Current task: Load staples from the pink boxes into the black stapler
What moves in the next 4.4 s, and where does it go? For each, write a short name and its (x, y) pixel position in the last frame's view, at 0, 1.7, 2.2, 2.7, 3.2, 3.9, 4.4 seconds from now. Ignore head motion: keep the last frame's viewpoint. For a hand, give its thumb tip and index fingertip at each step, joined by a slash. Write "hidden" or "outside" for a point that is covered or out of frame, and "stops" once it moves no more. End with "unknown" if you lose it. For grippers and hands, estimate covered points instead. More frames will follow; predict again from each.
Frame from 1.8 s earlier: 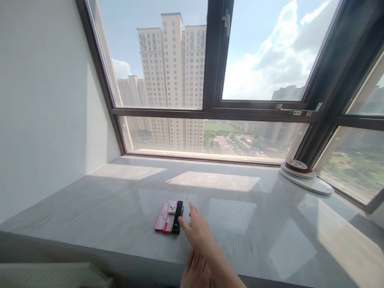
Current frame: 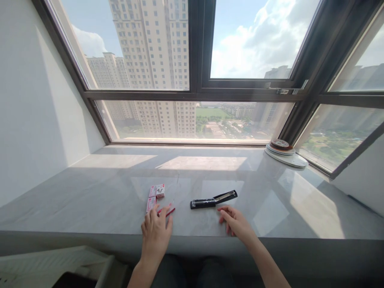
pink staple box: (169, 210) (201, 219) (213, 215) (211, 219) stops
left hand: (167, 217)/(169, 208) (202, 224)/(202, 211) (200, 218)/(199, 209) (197, 210)/(196, 210) (198, 211)/(196, 206) stops
right hand: (221, 211)/(219, 212) (208, 213)/(208, 215) (221, 219)/(219, 211) (211, 214)/(214, 212) (203, 203)/(202, 202) (205, 203)/(204, 205) (223, 204)/(222, 208)

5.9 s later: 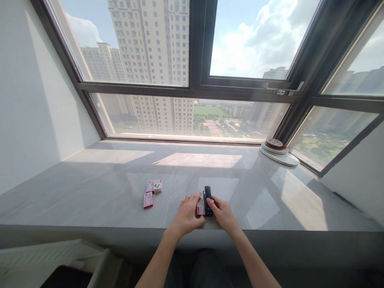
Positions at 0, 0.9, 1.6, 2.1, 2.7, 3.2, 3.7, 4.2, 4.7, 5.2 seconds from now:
black stapler: (208, 201) (208, 201) (207, 201) (207, 201) (207, 201) (208, 200) (208, 199) (207, 199) (205, 199) (237, 195)
pink staple box: (148, 200) (174, 205) (201, 206) (200, 207) (200, 207) hidden hidden hidden hidden hidden
pink staple box: (149, 186) (149, 186) (149, 186) (148, 186) (156, 197) (202, 206) (202, 205) (200, 204) (198, 204) (231, 199)
small white patterned box: (157, 186) (157, 186) (157, 186) (157, 186) (157, 186) (157, 186) (171, 187) (195, 192) (197, 191) (226, 188)
left hand: (202, 218)/(205, 193) (177, 215)/(173, 200) (206, 221)/(205, 199) (152, 188)/(151, 180) (161, 203)/(155, 193) (211, 219)/(204, 198) (177, 188)/(174, 185) (192, 190)/(190, 198) (194, 191)/(193, 199) (226, 187)/(222, 203)
right hand: (209, 199)/(206, 198) (220, 196)/(217, 198) (213, 199)/(214, 207) (216, 197)/(212, 203) (216, 199)/(212, 205) (213, 202)/(214, 208) (210, 206)/(214, 194) (200, 217)/(204, 201) (199, 217)/(202, 202) (234, 211)/(233, 202)

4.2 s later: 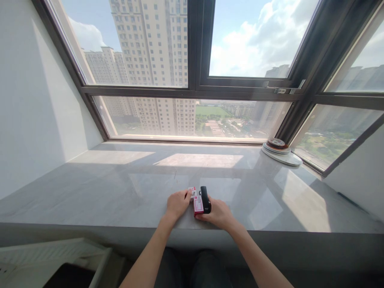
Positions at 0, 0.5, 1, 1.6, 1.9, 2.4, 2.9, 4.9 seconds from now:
black stapler: (205, 199) (203, 200) (235, 196) (257, 192) (255, 193) (255, 193) (255, 193) hidden
pink staple box: (198, 205) (196, 205) (229, 200) (251, 196) (250, 197) (250, 197) (250, 197) hidden
small white patterned box: (193, 192) (195, 192) (224, 188) (246, 185) (243, 186) (243, 186) (243, 186) hidden
left hand: (191, 191)/(188, 199) (193, 191)/(191, 200) (224, 187)/(221, 204) (245, 185)/(244, 193) (228, 187)/(231, 191) (173, 198)/(174, 191) (179, 190)/(178, 181) (184, 201)/(182, 189)
right hand: (198, 217)/(202, 201) (197, 217)/(200, 202) (232, 212)/(232, 203) (255, 208)/(252, 195) (262, 216)/(269, 219) (207, 204)/(209, 191) (205, 201)/(209, 189) unknown

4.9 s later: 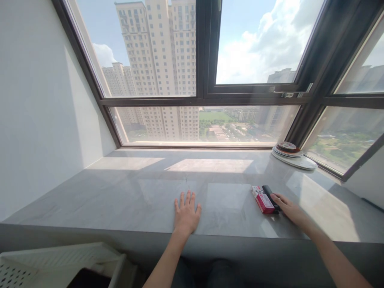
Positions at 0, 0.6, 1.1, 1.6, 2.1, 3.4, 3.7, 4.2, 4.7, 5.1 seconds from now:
black stapler: hidden (215, 196) (227, 203) (227, 204) (226, 204) (220, 202) stops
pink staple box: hidden hidden (199, 204) (199, 204) hidden (213, 214) (212, 214) (215, 215) (206, 215) (206, 215)
pink staple box: hidden (208, 199) (192, 198) (172, 204) stops
small white patterned box: hidden (208, 189) (205, 181) stops
left hand: (199, 205)/(196, 193) (203, 205)/(197, 193) (194, 201)/(191, 196) (175, 204)/(171, 202) (206, 203)/(202, 193) (206, 221)/(206, 212) stops

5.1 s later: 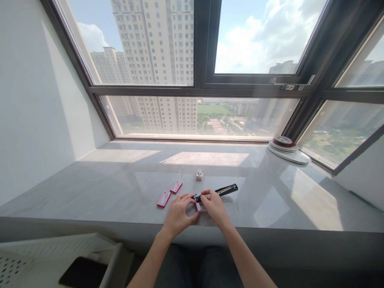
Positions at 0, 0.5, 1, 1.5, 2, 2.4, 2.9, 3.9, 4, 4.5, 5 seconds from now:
black stapler: (217, 193) (217, 193) (217, 193) (217, 193) (217, 193) (208, 191) (206, 193) (217, 198) (218, 198) (202, 195) (173, 190)
pink staple box: (200, 207) (198, 207) (209, 205) (209, 205) (210, 206) (210, 206) hidden hidden hidden hidden hidden
small white patterned box: (200, 174) (200, 174) (200, 174) (200, 174) (200, 174) (200, 174) (200, 174) (200, 174) (200, 174) (195, 187) (168, 184)
left hand: (198, 213)/(198, 205) (198, 213)/(198, 205) (198, 202)/(197, 210) (201, 203)/(200, 211) (203, 204)/(203, 199) (206, 204)/(203, 202) (205, 206)/(203, 206) (198, 186)/(196, 172) (200, 185)/(198, 171) (196, 197)/(198, 188) (166, 193)/(170, 186)
right hand: (202, 196)/(201, 195) (201, 205)/(200, 205) (219, 202)/(220, 208) (217, 204)/(218, 208) (231, 191)/(230, 190) (206, 189)/(210, 187) (206, 193)/(208, 190) (216, 192)/(216, 193) (218, 193)/(217, 193) (202, 195)/(199, 194) (172, 191)/(171, 190)

